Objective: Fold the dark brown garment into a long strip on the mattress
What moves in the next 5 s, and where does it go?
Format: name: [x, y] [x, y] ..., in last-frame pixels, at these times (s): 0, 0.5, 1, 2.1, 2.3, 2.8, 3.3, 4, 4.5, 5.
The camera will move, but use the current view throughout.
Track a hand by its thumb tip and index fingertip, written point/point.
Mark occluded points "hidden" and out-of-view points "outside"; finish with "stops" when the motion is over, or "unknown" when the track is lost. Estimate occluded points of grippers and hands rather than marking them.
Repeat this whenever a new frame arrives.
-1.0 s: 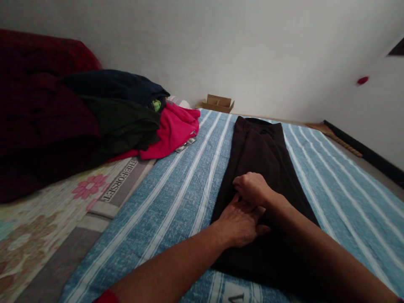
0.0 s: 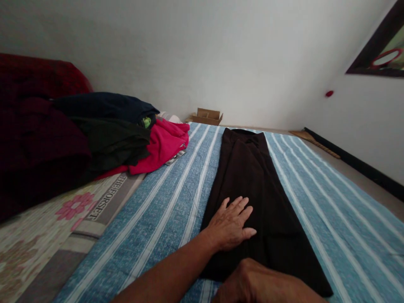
left hand: [255, 233]/[253, 208] [249, 218]/[248, 198] [237, 190]/[234, 174] [249, 152]/[242, 146] [249, 152]/[243, 146] [251, 152]/[247, 146] [248, 148]/[247, 145] [248, 143]/[249, 146] [247, 142]/[249, 143] [219, 138]/[219, 142]
right hand: outside [247, 181]/[243, 183] [236, 171]/[239, 162] [233, 172]/[237, 164] stops

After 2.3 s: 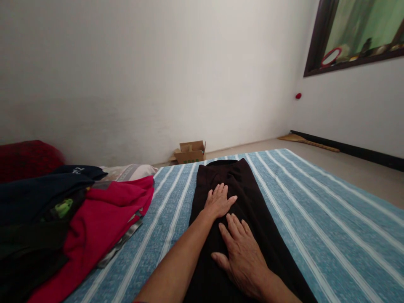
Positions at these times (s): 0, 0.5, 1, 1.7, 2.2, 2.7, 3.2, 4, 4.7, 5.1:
left hand: [235, 197]/[227, 186] [237, 195]/[232, 184] [232, 190]/[231, 185] [232, 182]/[235, 184] [231, 180]/[234, 179] [189, 191]/[191, 196] [213, 237]/[209, 217] [181, 226]/[185, 230] [192, 251]/[185, 256] [183, 254]/[185, 259]

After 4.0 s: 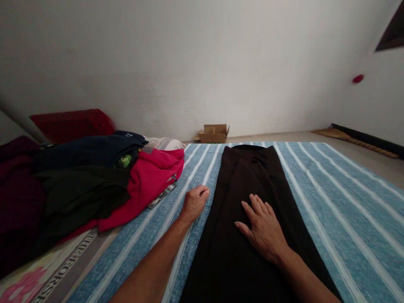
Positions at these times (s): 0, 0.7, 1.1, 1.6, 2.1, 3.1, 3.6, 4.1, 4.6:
dark brown garment: [252, 206] [252, 206] [252, 206] [252, 206] [252, 206] [252, 206] [252, 206] [254, 189] [254, 188]
left hand: [207, 191]/[209, 195] [216, 211]/[210, 213] [208, 212]/[210, 215] [211, 204]/[208, 209] [206, 196]/[205, 200] [246, 171]/[249, 173] [251, 163]/[254, 163] [254, 165]/[256, 167] [251, 164]/[254, 160]

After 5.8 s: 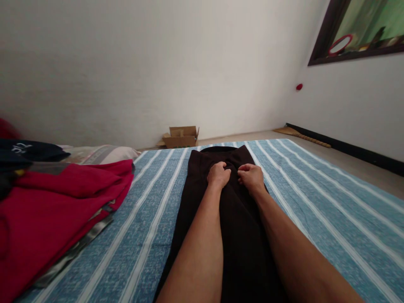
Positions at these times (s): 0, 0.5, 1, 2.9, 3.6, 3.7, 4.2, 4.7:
dark brown garment: [227, 206] [228, 206] [229, 208] [229, 208] [226, 207] [226, 207] [230, 220] [230, 220]
left hand: [229, 171]/[227, 165] [228, 170]/[227, 164] [229, 170]/[228, 164] [226, 168]/[227, 160] [224, 168]/[226, 159] [224, 169]/[225, 158] [212, 158]/[211, 151] [207, 155]/[204, 152]
right hand: [239, 173]/[237, 171] [237, 175]/[233, 173] [236, 173]/[232, 175] [310, 167]/[310, 166] [231, 188]/[225, 188] [230, 188]/[225, 188] [229, 188]/[227, 189] [232, 188]/[228, 184]

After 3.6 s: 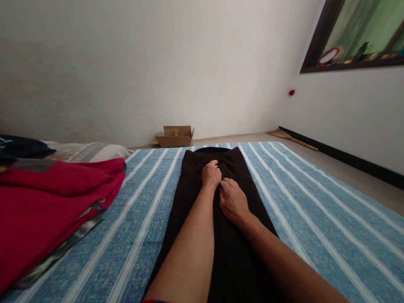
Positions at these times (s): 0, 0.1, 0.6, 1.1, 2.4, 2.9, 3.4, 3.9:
dark brown garment: [218, 207] [218, 207] [221, 219] stops
left hand: [217, 170]/[219, 161] [217, 170]/[219, 159] [206, 159]/[205, 152] [200, 156]/[198, 153] [230, 253]/[240, 240] [261, 291]/[258, 258] [263, 289]/[262, 247] [263, 290]/[261, 254]
right hand: [223, 189]/[218, 188] [222, 188]/[218, 189] [221, 189]/[219, 190] [224, 189]/[220, 184] [220, 193]/[217, 193] [220, 219]/[219, 224] [220, 224]/[222, 233] [222, 217]/[224, 222]

